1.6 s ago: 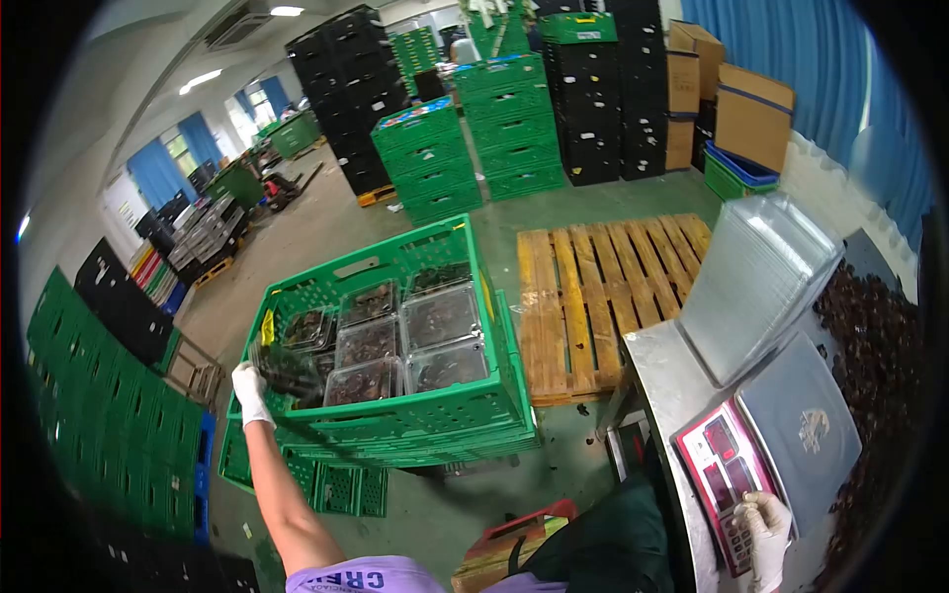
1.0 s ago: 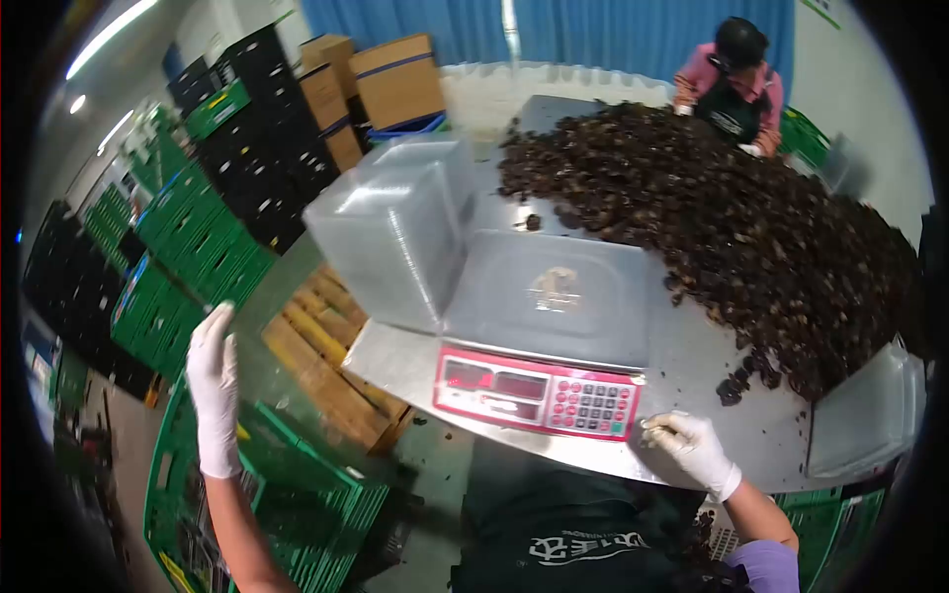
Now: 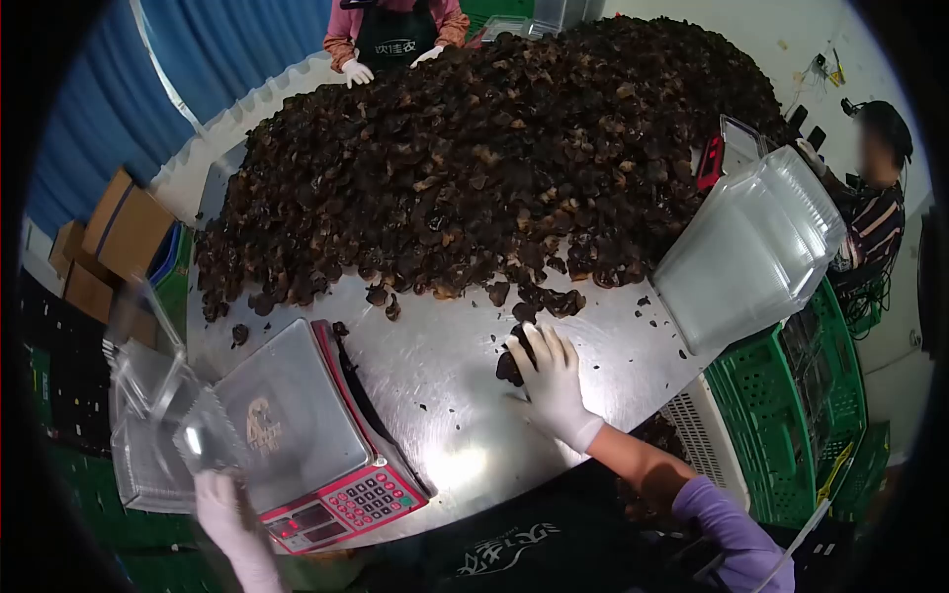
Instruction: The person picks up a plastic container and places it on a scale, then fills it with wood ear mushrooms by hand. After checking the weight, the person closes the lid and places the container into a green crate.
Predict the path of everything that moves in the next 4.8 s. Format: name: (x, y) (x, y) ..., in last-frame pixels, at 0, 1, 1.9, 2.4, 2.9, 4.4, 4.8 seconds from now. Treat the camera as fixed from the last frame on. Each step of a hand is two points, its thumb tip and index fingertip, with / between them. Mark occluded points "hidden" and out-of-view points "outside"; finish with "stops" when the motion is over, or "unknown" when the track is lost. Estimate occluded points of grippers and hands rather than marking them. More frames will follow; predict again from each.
clear plastic clamshell container: (181, 400) (270, 407) stops
left hand: (239, 487)/(234, 476) (476, 420)/(406, 392) (351, 316)/(338, 304) (362, 312)/(361, 313) (387, 335)/(350, 325) (551, 367)/(484, 327) (571, 264)/(516, 219)
right hand: (506, 394)/(515, 338) (667, 416)/(679, 376) (632, 379)/(641, 345) stops

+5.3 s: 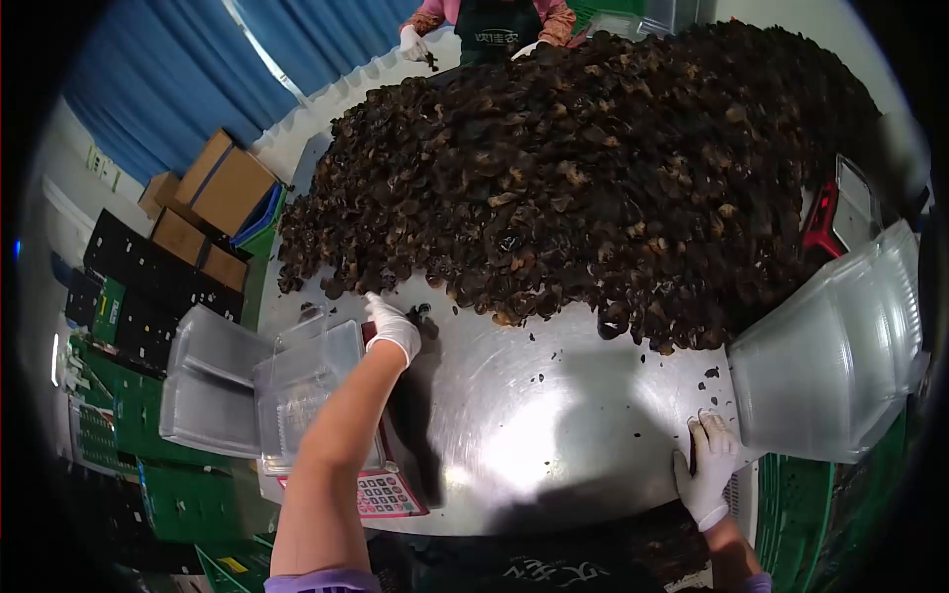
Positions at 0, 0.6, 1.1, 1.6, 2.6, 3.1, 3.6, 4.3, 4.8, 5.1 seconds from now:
left hand: (381, 345)/(386, 327) (443, 308)/(434, 293) (619, 527)/(642, 467) (501, 296)/(486, 281) (501, 360)/(450, 341) (500, 356)/(452, 338) (499, 354)/(452, 337) (508, 357)/(458, 338) (501, 355)/(456, 337) (496, 359)/(451, 341)
right hand: (681, 457)/(694, 424) (678, 456)/(695, 424) (678, 456)/(694, 426) (673, 450)/(705, 409) (554, 236)/(560, 210) (587, 214)/(587, 207) (684, 389)/(738, 339) (704, 279)/(744, 248) (702, 438)/(702, 427) (678, 470)/(710, 428)

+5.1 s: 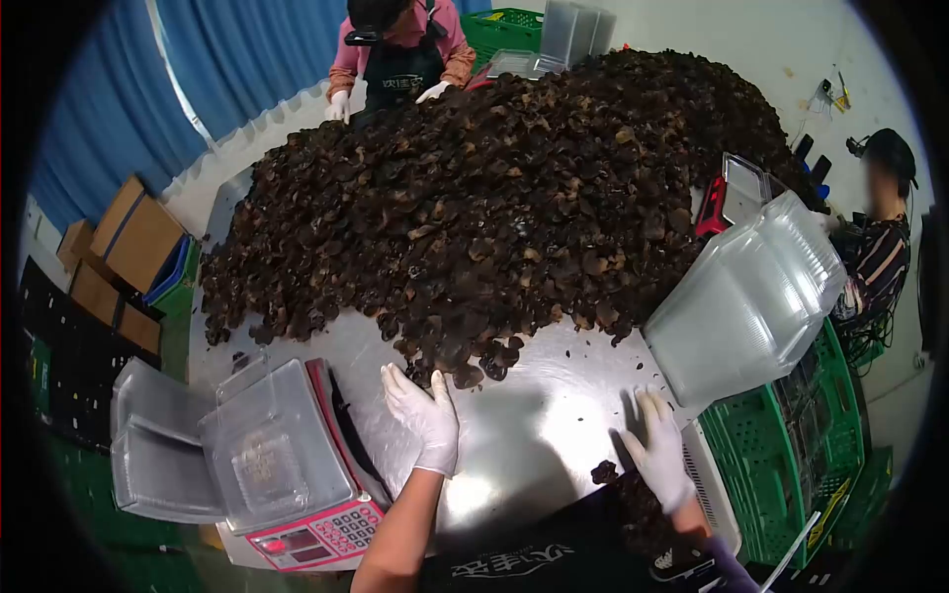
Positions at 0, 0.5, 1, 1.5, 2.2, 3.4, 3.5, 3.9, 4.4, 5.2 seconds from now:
left hand: (435, 378)/(391, 367) (427, 412)/(387, 397) (428, 406)/(384, 398) (425, 405)/(381, 396) (430, 404)/(383, 396) (490, 483)/(431, 455) (498, 487)/(445, 455) (504, 490)/(456, 453) (598, 516)/(578, 473) (508, 499)/(469, 462)
right hand: (628, 437)/(645, 393) (636, 229)/(662, 234) (503, 248)/(520, 250) (527, 306)/(542, 265) (647, 248)/(680, 255) (572, 352)/(570, 344) (580, 429)/(585, 399) (578, 466)/(619, 431) (609, 465)/(619, 458) (566, 450)/(567, 429)

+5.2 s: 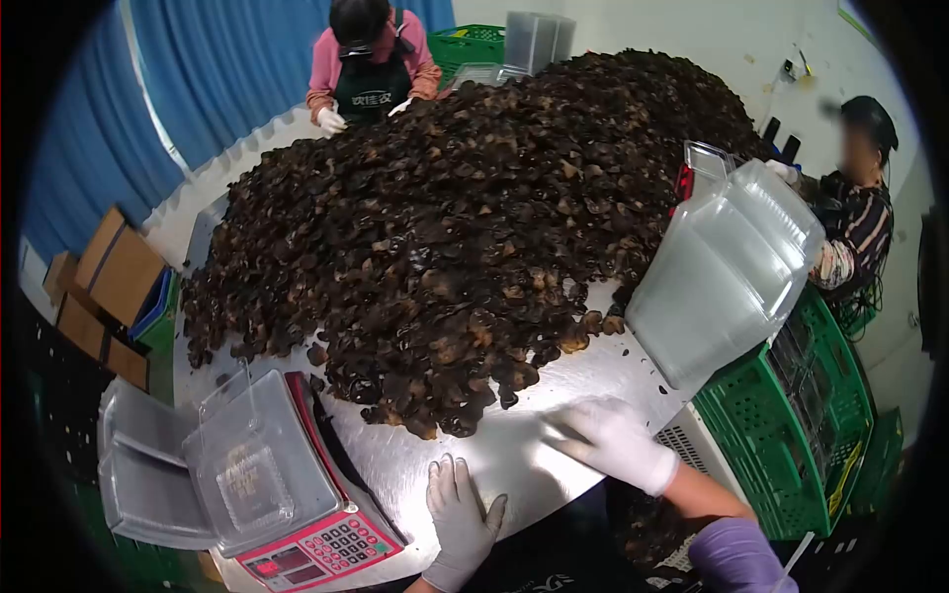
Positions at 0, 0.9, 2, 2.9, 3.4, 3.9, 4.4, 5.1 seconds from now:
left hand: (504, 501)/(458, 466) (498, 500)/(460, 466) (486, 388)/(483, 380) (589, 500)/(601, 484) (507, 482)/(510, 465) (445, 415)/(428, 422) (495, 490)/(489, 474) (469, 448)/(451, 419)
right hand: (557, 441)/(555, 419) (569, 452)/(560, 459) (556, 425)/(552, 400) (512, 365)/(504, 355) (528, 397)/(533, 397) (528, 429)/(528, 422) (527, 418)/(525, 405) (533, 413)/(531, 401)

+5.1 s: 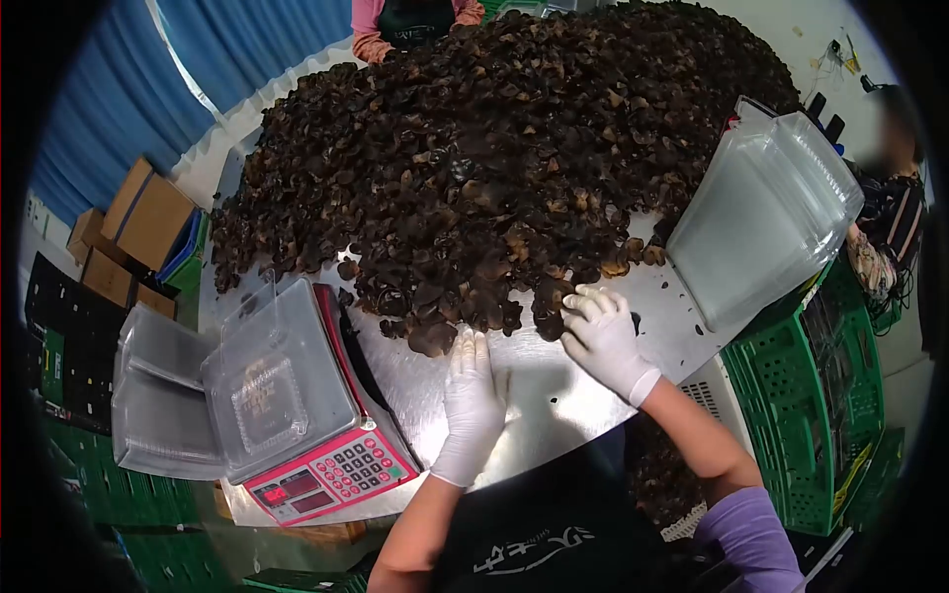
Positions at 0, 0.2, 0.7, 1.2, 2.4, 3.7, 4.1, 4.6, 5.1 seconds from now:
handful of wood ear mushrooms: hidden hidden (545, 362) (545, 362) (545, 362) (543, 367) (556, 373) (548, 377) (472, 400)
left hand: (499, 368)/(483, 336) (583, 423)/(566, 388) (638, 438)/(612, 393) (523, 427)/(477, 376) (491, 392)/(504, 363) (490, 397)/(479, 368) (533, 423)/(506, 357) (540, 402)/(526, 358) (462, 429)/(443, 389)
right hand: (568, 336)/(568, 322) (580, 326)/(578, 309) (627, 308)/(646, 270) (560, 328)/(560, 291) (574, 331)/(567, 321) (586, 330)/(587, 306) (582, 400)/(586, 343) (551, 408)/(548, 347) (452, 436)/(443, 372)

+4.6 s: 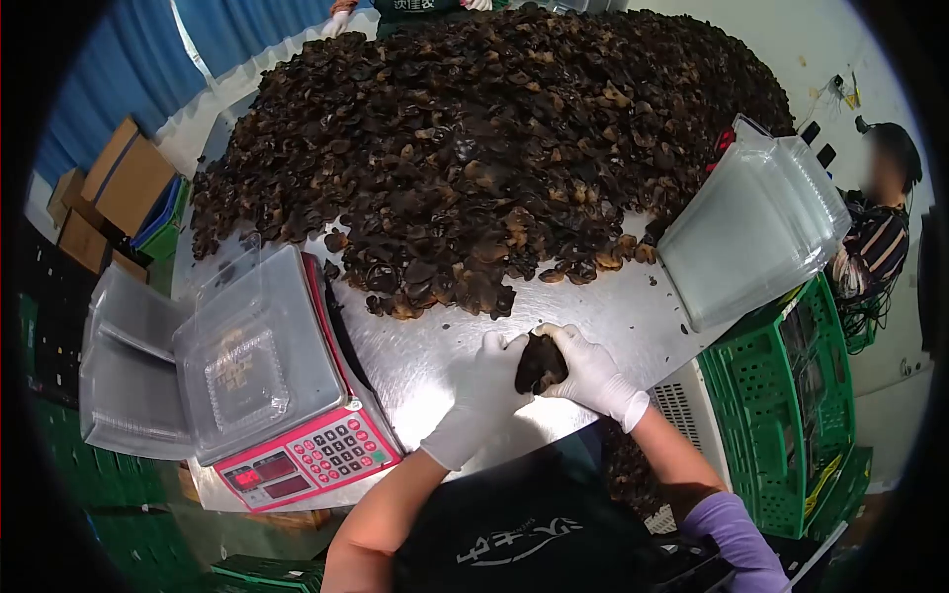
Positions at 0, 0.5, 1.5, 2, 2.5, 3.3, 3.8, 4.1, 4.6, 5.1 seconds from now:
handful of wood ear mushrooms: (538, 365) (471, 381) (236, 378) stops
left hand: (529, 389)/(517, 343) (457, 412)/(442, 368) (485, 400)/(445, 345) (476, 380)/(440, 341) (472, 356)/(441, 319) (498, 357)/(479, 314) (522, 401)/(460, 340) (523, 400)/(455, 341) (444, 312)/(434, 299) (451, 346)/(445, 341)
right hand: (541, 396)/(541, 334) (449, 419)/(445, 349) (541, 322)/(529, 291) (481, 371)/(473, 337) (539, 304)/(541, 293) (545, 357)/(535, 327) (505, 369)/(495, 343) (585, 292)/(596, 272) (578, 313)/(577, 304) (557, 352)/(563, 292)

